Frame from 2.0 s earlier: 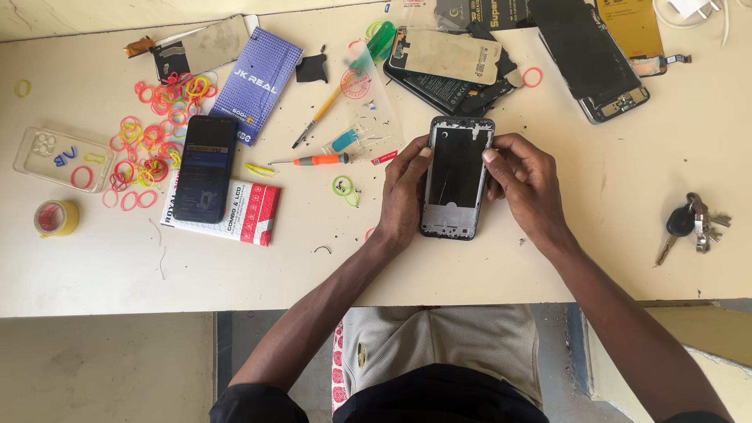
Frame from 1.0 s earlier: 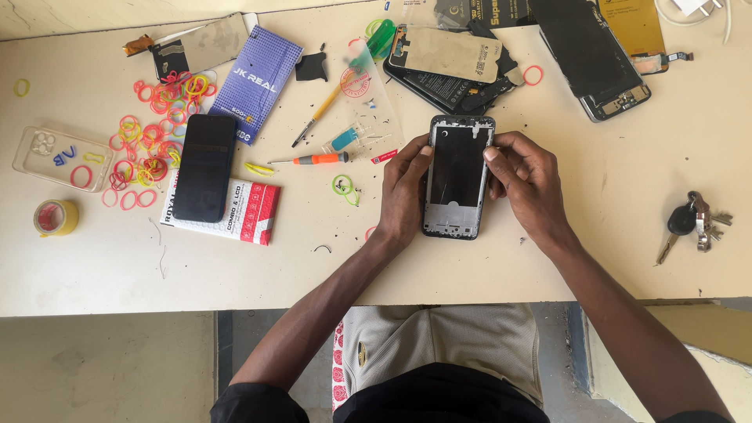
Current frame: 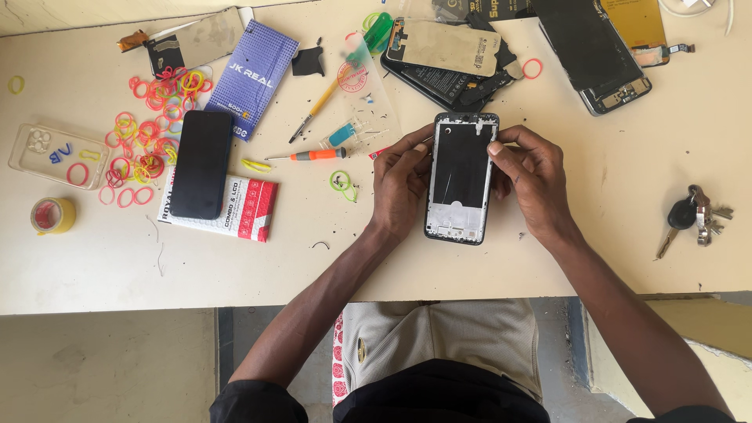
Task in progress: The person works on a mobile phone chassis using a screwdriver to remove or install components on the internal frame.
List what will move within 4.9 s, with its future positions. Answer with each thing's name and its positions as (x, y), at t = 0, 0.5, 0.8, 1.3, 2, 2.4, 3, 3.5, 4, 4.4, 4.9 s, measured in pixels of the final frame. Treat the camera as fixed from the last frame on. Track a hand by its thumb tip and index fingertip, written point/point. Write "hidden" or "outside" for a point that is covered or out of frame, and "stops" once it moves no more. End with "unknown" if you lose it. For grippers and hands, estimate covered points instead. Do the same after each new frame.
black and silver phone chassis: (461, 179) (461, 178) (457, 183) (458, 183) (456, 183) (454, 189) (446, 177) (437, 161) (472, 172) stops
orange and gray screwdriver: (311, 154) (311, 154) (311, 154) (311, 154) (311, 154) (311, 154) (311, 154) (282, 162) (465, 107) hidden hidden
left hand: (419, 148)/(438, 126) (431, 148)/(438, 129) (428, 142)/(428, 138) (430, 148)/(433, 139) (431, 149)/(431, 139) (432, 145)/(431, 155) (422, 152)/(417, 140) (422, 143)/(410, 98) (447, 141)/(449, 107) (441, 135)/(452, 104) (442, 137)/(453, 109)
right hand: (491, 147)/(487, 155) (490, 148)/(485, 154) (486, 152)/(484, 161) (484, 153)/(484, 162) (485, 157)/(486, 164) (483, 164)/(486, 173) (396, 174)/(387, 161) (305, 157)/(305, 156) (470, 111)/(463, 96) (476, 129)/(466, 119) (470, 129)/(466, 118)

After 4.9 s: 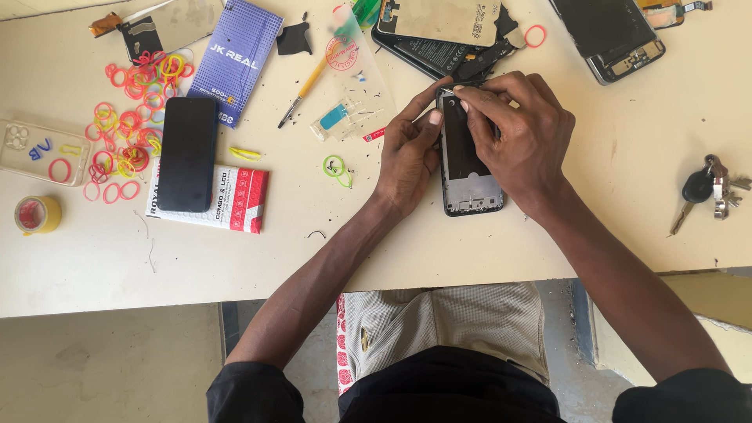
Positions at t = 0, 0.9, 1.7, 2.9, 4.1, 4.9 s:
right hand: (469, 101)/(463, 90) (471, 104)/(461, 94) (470, 109)/(460, 98) (471, 116)/(460, 105) (468, 117)/(457, 102) (470, 114)/(462, 95)

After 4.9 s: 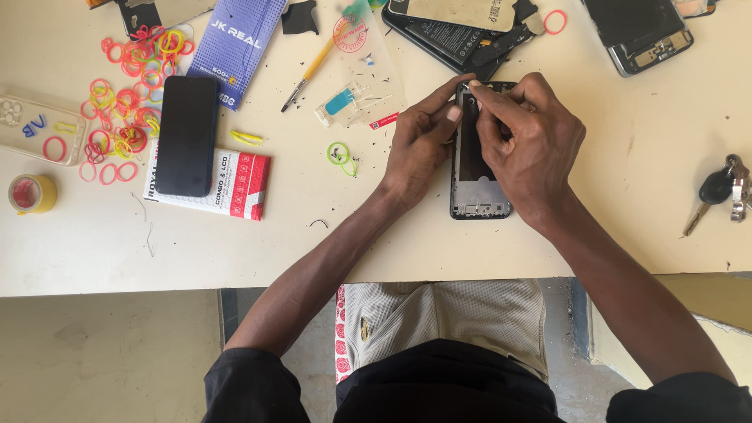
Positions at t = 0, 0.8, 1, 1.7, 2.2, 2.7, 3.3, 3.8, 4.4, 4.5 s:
right hand: (484, 105)/(477, 84) (486, 119)/(470, 104) (487, 118)/(472, 104) (488, 108)/(478, 93) stops

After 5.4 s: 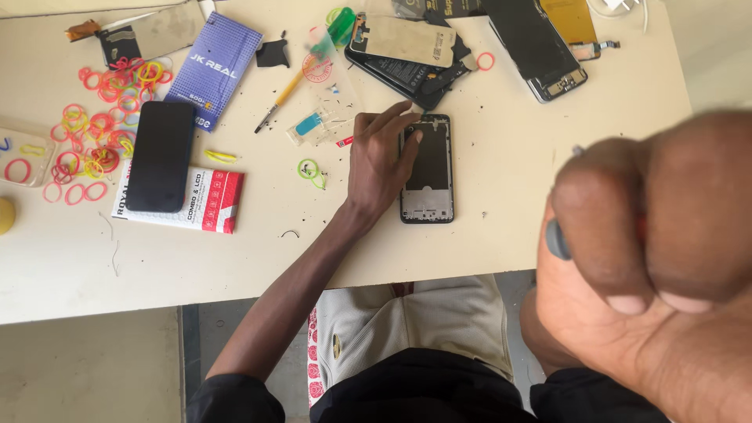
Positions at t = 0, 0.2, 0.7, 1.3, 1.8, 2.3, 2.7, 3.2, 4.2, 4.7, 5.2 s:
black and silver phone chassis: (427, 168) (433, 173) (365, 166) (406, 182) (411, 180) (402, 163) (413, 163) (414, 172) (424, 175) (424, 182) (423, 183)
orange and gray screwdriver: (640, 226) outside (666, 198) (688, 193) (447, 148) (448, 123) (457, 120) (475, 115) (447, 136) stops
left hand: (417, 142)/(415, 121) (421, 142)/(423, 123) (358, 132)/(362, 114) (394, 151)/(393, 133) (394, 149)/(386, 125) (389, 135)/(386, 113) (395, 150)/(402, 114) (401, 145)/(406, 126) (402, 143)/(412, 131) (403, 149)/(418, 133) (403, 149)/(418, 133)
right hand: (723, 290)/outside outside outside/(751, 315) (706, 176)/(668, 178) (420, 169)/(430, 135) (431, 136)/(429, 111) (461, 113)/(440, 93) (441, 116)/(440, 107) (415, 131)/(419, 125) (416, 140)/(417, 133) (418, 135)/(422, 133)

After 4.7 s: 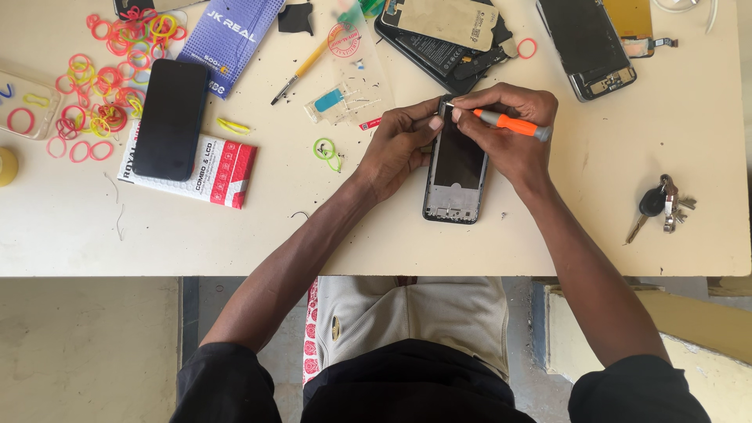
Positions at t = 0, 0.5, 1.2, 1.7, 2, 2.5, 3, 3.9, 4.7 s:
right hand: (458, 112)/(460, 104) (461, 107)/(467, 105) (461, 112)/(467, 109) (458, 116)/(465, 113) (463, 113)/(470, 110) (466, 108)/(470, 103) (461, 112)/(466, 110) (464, 117)/(471, 113) (460, 123)/(469, 118)

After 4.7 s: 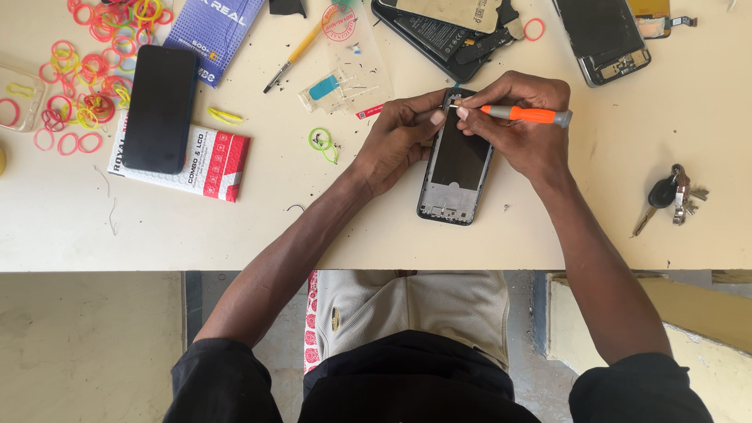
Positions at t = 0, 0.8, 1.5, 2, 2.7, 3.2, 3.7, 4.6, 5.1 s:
black and silver phone chassis: (458, 156) (445, 156) (430, 157) (417, 63) (397, 84) (394, 86) stops
orange and gray screwdriver: (508, 113) (508, 125) (507, 121) (499, 111) (487, 118) (493, 118) (493, 121) (512, 118) (519, 116)
left hand: (443, 115)/(461, 96) (443, 104)/(463, 95) (365, 42)/(461, 105) (461, 134)/(454, 66) (440, 134)/(447, 86) (434, 132)/(447, 87) (433, 131)/(445, 94) (431, 128)/(441, 86) (428, 127)/(436, 84)
right hand: (462, 110)/(472, 104) (464, 99)/(462, 86) (474, 118)/(477, 105) (471, 94)/(478, 91) (462, 108)/(466, 103) (458, 108)/(463, 109) (460, 112)/(463, 111) (477, 101)/(475, 100) (481, 99)/(477, 100)

